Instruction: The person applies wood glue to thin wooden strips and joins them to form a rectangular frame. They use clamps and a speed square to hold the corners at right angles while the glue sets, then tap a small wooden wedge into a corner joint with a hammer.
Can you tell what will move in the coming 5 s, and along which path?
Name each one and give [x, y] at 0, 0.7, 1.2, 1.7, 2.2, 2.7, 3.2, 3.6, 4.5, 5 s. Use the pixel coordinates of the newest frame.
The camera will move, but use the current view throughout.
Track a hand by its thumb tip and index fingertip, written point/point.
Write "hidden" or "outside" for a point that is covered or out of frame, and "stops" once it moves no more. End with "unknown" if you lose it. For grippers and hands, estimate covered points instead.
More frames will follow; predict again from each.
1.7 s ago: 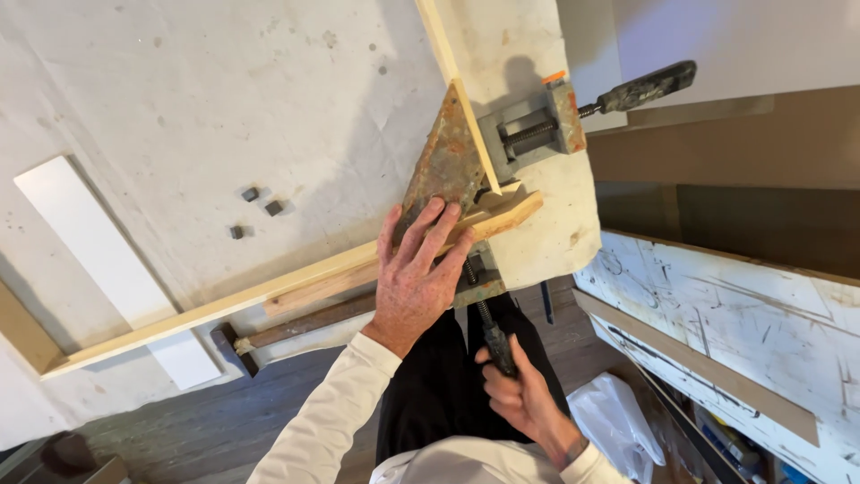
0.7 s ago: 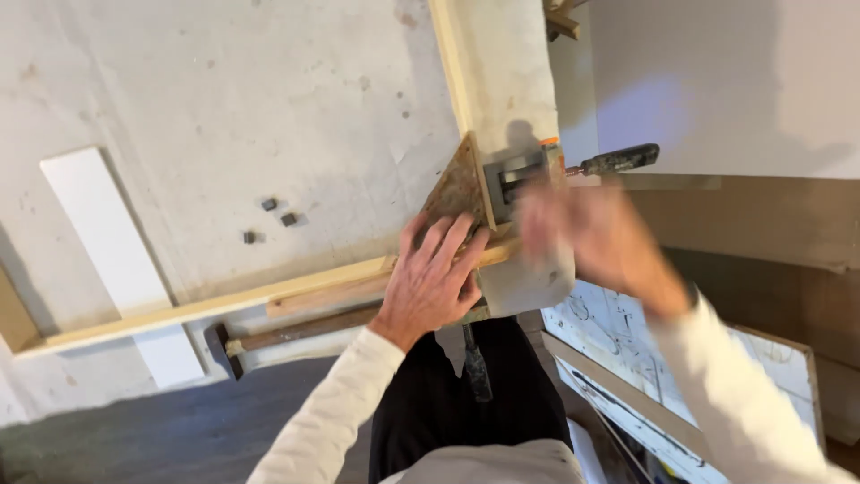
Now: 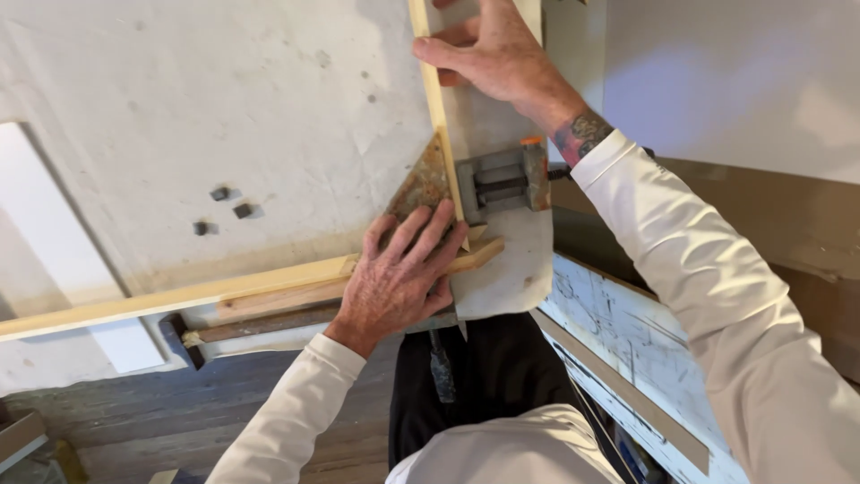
black clamp screw handle: [442, 374] [442, 374] [442, 374] [442, 374] [442, 374] [442, 374] [442, 374] [442, 374] [454, 376] [477, 387]
black clamp screw handle: [606, 167] [608, 164] [602, 167] [601, 162] [594, 166] [581, 172] [582, 169] [602, 169] stops
right hand: [415, 57]/[436, 12] [598, 144]/[615, 191] [614, 143]/[602, 182] [601, 153]/[608, 143] [616, 173]/[602, 152] [585, 184]/[587, 160] [581, 189]/[612, 190] [554, 297]/[571, 283] [467, 375]/[440, 371] [417, 338]/[505, 307]

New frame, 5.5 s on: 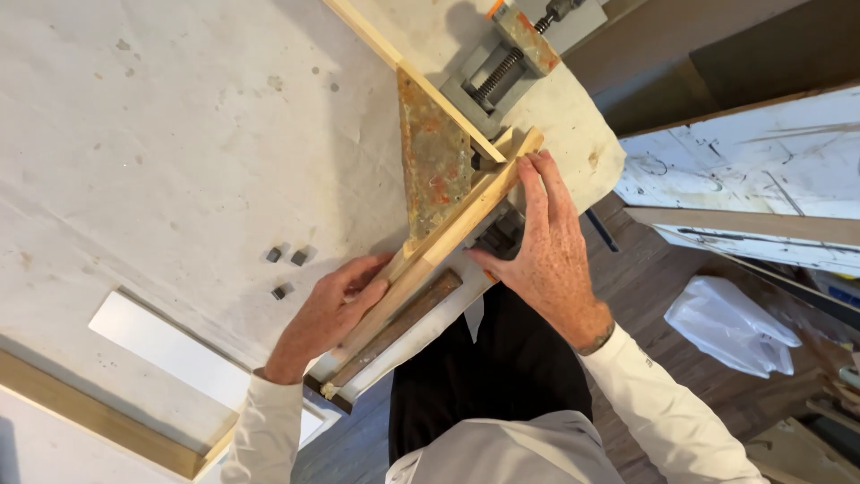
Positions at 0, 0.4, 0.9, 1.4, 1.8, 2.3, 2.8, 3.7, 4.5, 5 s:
loose scrap wood strip: [433, 255] [420, 271] [417, 270] [416, 270] [415, 270] [415, 269] [416, 270] [465, 225] [425, 263] [414, 276]
rectangular pale wooden frame: [383, 278] [384, 277] [378, 280] [380, 277] [382, 275] [384, 273] [387, 270] [364, 303] stops
left hand: [393, 282]/[395, 259] [390, 282]/[394, 260] [387, 282]/[393, 261] [389, 279]/[395, 258] [388, 278]/[398, 257] [391, 275]/[402, 255] [391, 274]/[401, 252] [462, 221]/[483, 177] [503, 160]/[500, 164] [499, 169]/[520, 147]
right hand: [469, 257]/[522, 164] [472, 251]/[495, 192] [472, 247]/[493, 201] [474, 242]/[491, 201] [473, 245]/[486, 202] [474, 245]/[485, 202] [471, 246]/[484, 201] stops

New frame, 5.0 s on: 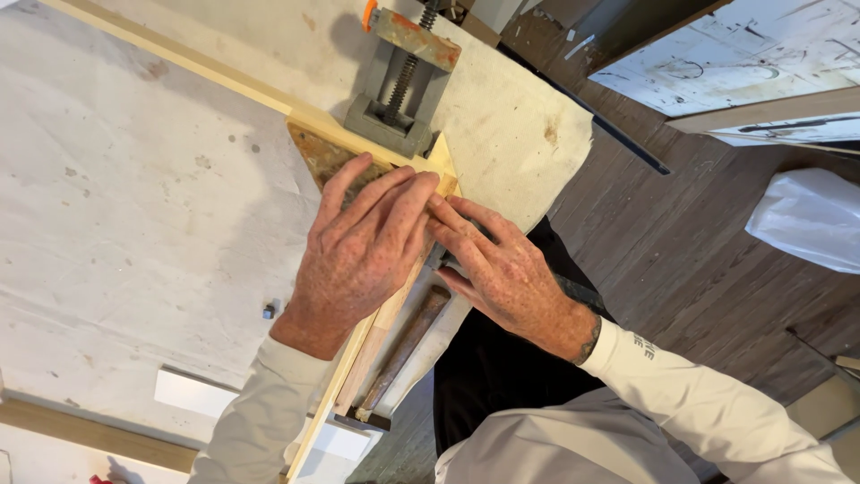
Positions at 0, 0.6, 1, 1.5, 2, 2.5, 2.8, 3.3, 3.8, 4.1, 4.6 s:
loose scrap wood strip: [392, 308] [398, 298] [396, 299] [396, 298] [402, 292] [402, 294] [395, 297] [401, 292] stops
left hand: [420, 200]/[430, 175] [427, 228]/[434, 178] [437, 222]/[424, 175] [452, 188]/[455, 116] [431, 167]/[455, 95] [252, 243]/[290, 306] [322, 224]/[247, 177] [327, 195]/[313, 168] [366, 318]/[369, 295] [370, 317]/[380, 289] [371, 316]/[382, 293]

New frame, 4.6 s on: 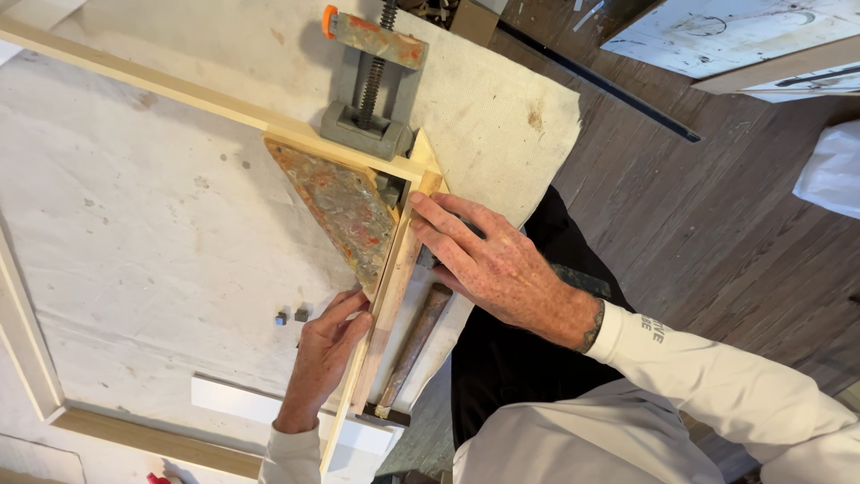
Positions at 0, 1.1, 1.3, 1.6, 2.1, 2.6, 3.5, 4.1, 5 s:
left hand: [369, 317]/[380, 293] [406, 244]/[407, 177] [408, 244]/[412, 176] [407, 247]/[409, 178] [414, 242]/[416, 165] [410, 245]/[419, 170] [410, 242]/[412, 168] [405, 247]/[415, 174] [407, 250]/[426, 179]
right hand: [430, 268]/[417, 223] [431, 265]/[419, 222] [433, 264]/[420, 221] [431, 271]/[424, 226] [364, 389]/[386, 337] [355, 382]/[373, 360] [340, 443]/[358, 400] [337, 418]/[339, 398] [334, 426]/[344, 419]

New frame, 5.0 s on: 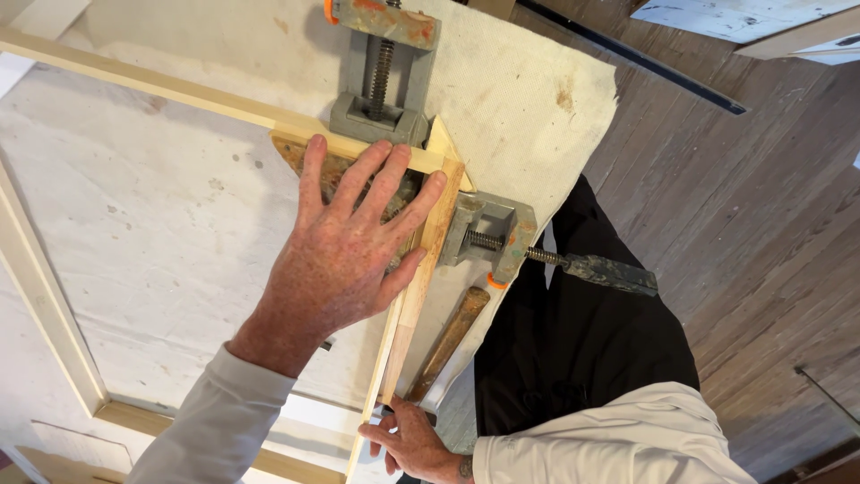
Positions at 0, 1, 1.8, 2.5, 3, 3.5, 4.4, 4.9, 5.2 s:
black clamp screw handle: [610, 274] [610, 274] [610, 274] [610, 274] [602, 275] [610, 278] [585, 267] [581, 255] [604, 275]
left hand: [425, 252]/[441, 176] [424, 254]/[437, 176] [425, 245]/[435, 168] [427, 245]/[434, 167] [425, 234]/[430, 173] [428, 235]/[434, 170] [417, 222]/[425, 166] [410, 215]/[422, 148] [415, 226]/[381, 136]
right hand: [359, 428]/[369, 419] [360, 427]/[367, 406] [365, 427]/[371, 399] [422, 463]/[414, 441] [620, 290]/[606, 258] [610, 292]/[600, 250] [550, 282]/[602, 287] [570, 296]/[614, 278] [473, 210]/[448, 110]

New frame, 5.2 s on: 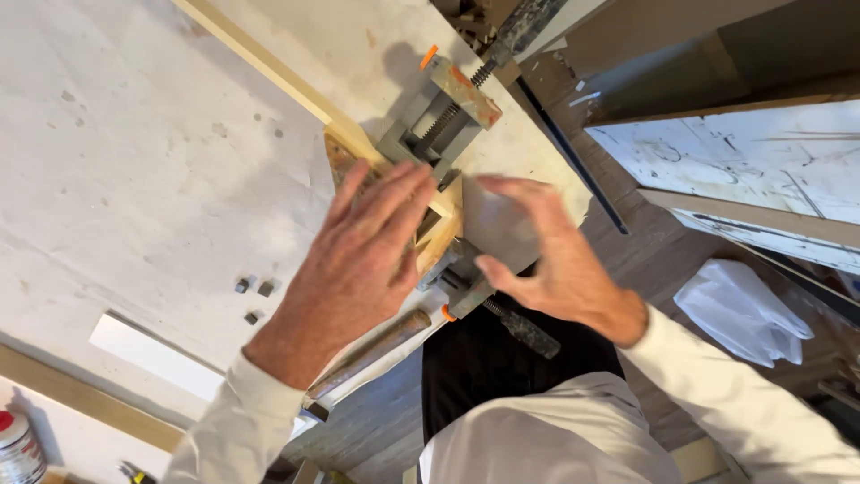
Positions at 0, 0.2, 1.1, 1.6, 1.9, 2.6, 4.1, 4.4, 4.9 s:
black clamp screw handle: [531, 333] [531, 333] [531, 333] [531, 333] [531, 333] [531, 333] [526, 327] [508, 358] [475, 429]
black clamp screw handle: [524, 27] [524, 27] [524, 27] [524, 27] [524, 27] [524, 27] [536, 58] [529, 72] [415, 254]
left hand: [422, 256]/[435, 182] [371, 278]/[366, 223] [416, 432]/[409, 412] outside/[340, 425] outside outside [550, 286]/[552, 323] [533, 313]/[535, 317] [266, 319]/[266, 310]
right hand: [477, 264]/[490, 186] [446, 279]/[468, 188] [451, 278]/[485, 192] outside/[464, 401] outside outside [562, 59]/[580, 13] [551, 91]/[564, 30] [419, 329]/[400, 310]

